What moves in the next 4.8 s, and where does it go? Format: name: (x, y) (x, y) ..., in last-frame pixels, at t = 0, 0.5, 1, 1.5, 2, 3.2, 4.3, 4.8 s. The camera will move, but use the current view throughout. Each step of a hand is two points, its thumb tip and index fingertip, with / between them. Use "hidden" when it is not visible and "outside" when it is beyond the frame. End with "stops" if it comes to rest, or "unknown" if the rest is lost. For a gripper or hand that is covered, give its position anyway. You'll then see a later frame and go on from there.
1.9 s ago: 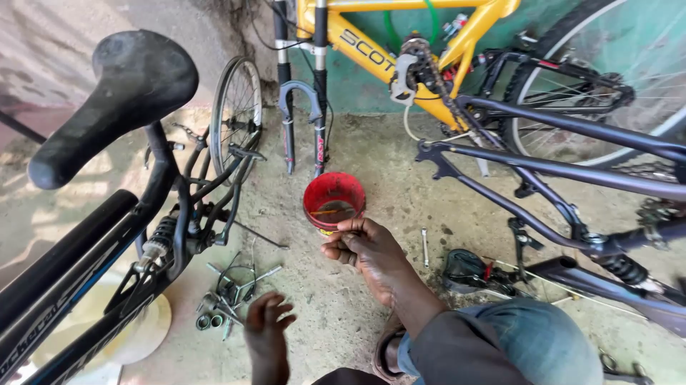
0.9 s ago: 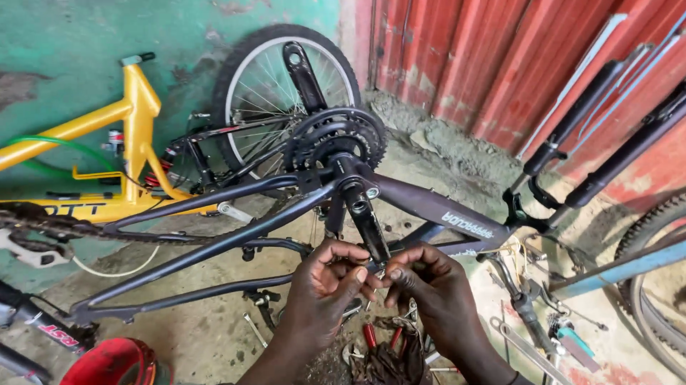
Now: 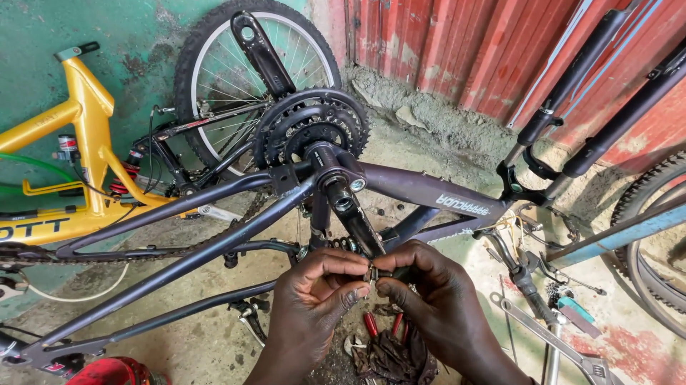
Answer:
small metal crank bolt: (372, 274) (373, 278) (365, 289) (365, 291) (372, 270) (375, 268) hidden hidden
left hand: (371, 289)/(365, 270) (375, 290)/(368, 269) (360, 299)/(356, 278) (363, 299)/(358, 279) (356, 286)/(353, 272) (348, 276)/(346, 274) (353, 292)/(368, 282) (437, 276)/(445, 277)
right hand: (379, 283)/(376, 266) (381, 284)/(372, 274) (372, 294)/(368, 287) (373, 291)/(366, 290) (380, 280)/(375, 260) (387, 276)/(368, 252) outside/(611, 375) outside

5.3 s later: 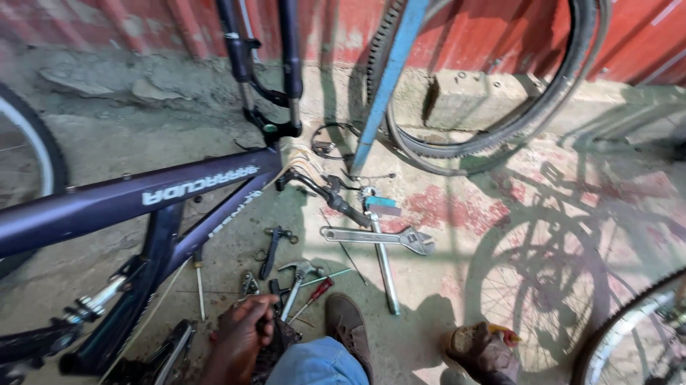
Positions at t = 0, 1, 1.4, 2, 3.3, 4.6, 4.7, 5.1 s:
tan jar of red grease: (463, 342) hidden hidden outside (423, 327) (423, 327) (423, 327) hidden
round tan jar lid: hidden outside outside (268, 342) (410, 267) (410, 267) (410, 267) hidden
left hand: (266, 300)/(276, 296) outside outside (75, 307)/(151, 262) (307, 301)/(309, 291) unknown
right hand: (445, 343)/(479, 325) outside outside (221, 318)/(190, 278) (445, 262)/(444, 276) (428, 326)/(438, 310) (423, 304)/(428, 287) outside

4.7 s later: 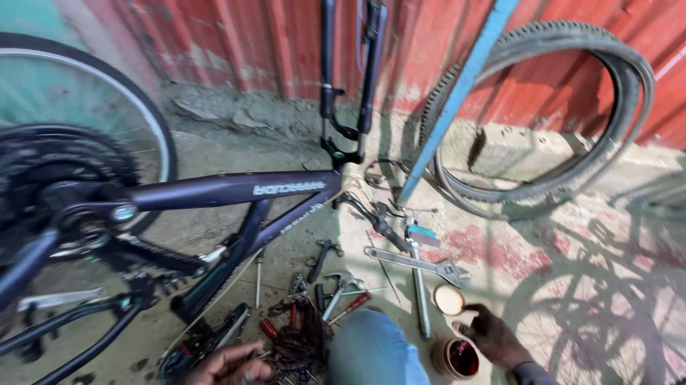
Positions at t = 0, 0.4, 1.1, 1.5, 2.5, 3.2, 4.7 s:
small metal crank bolt: hidden hidden (100, 294) (126, 286) (124, 293) stops
left hand: (248, 362)/(256, 339) (133, 307)/(135, 276) (89, 307)/(92, 284) (117, 298)/(118, 281) (116, 300)/(120, 283) (120, 303)/(126, 291) (125, 303)/(116, 278)
right hand: (456, 326)/(463, 312) (248, 249)/(235, 194) (104, 329)/(85, 265) (131, 324)/(106, 280) (145, 314)/(129, 286) (145, 323)/(117, 296) (154, 312)/(136, 294)

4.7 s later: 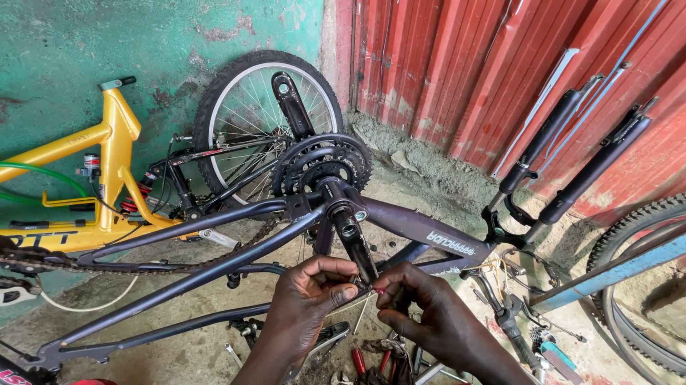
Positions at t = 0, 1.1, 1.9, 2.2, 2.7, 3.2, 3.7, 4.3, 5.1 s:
small metal crank bolt: (361, 287) (363, 286) (359, 287) (361, 284) (356, 280) (374, 307) (381, 313) (376, 304) hidden
small metal crank bolt: hidden hidden hidden hidden hidden (385, 278) (380, 290) (379, 288) (380, 263)
left hand: (360, 293)/(356, 269) (358, 283)/(353, 275) (358, 284)/(351, 275) (358, 286)/(352, 275) (353, 283)/(350, 268) (370, 296)/(377, 285) (379, 303)/(385, 296) (374, 296)/(380, 286) (368, 265)/(365, 258)
right hand: (379, 313)/(375, 292) (375, 314)/(367, 284) (375, 315)/(361, 288) (377, 314)/(368, 288) (380, 313)/(372, 291) (392, 282)/(392, 246) (387, 286)/(384, 254) (387, 287)/(383, 248) (378, 275)/(405, 238)

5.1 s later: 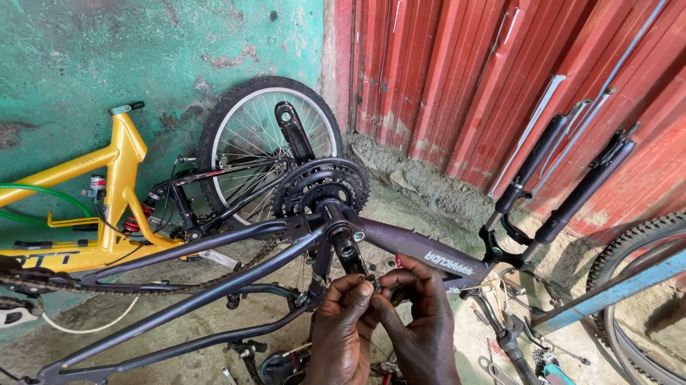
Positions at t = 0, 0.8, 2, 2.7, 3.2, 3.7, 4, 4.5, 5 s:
small metal crank bolt: (376, 284) (388, 278) (348, 251) hidden hidden hidden hidden (343, 253) (341, 249)
left hand: (365, 286)/(363, 279) (353, 280)/(348, 277) (324, 277)/(330, 283) (326, 268)/(331, 273) (343, 271)/(350, 268) (325, 263)/(334, 263) (305, 257)/(309, 260) stops
right hand: (375, 296)/(400, 259) (382, 288)/(406, 257) (343, 258)/(365, 242) (353, 252)/(378, 235) unknown

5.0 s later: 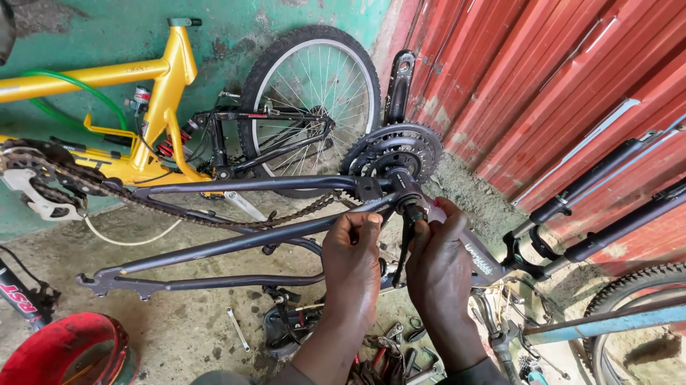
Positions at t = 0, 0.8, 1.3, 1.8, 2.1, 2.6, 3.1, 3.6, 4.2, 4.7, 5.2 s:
left hand: (375, 217)/(380, 221) (426, 234)/(430, 247) (392, 271)/(394, 282) stops
right hand: (424, 224)/(440, 207) (426, 224)/(444, 213) (412, 227)/(439, 213) (412, 230)/(435, 216) (409, 228)/(435, 216) (415, 222)/(435, 211) (409, 226)/(434, 211) (407, 223)/(431, 206) (407, 231)/(436, 215) (411, 225)/(434, 211) (413, 222)/(434, 213)

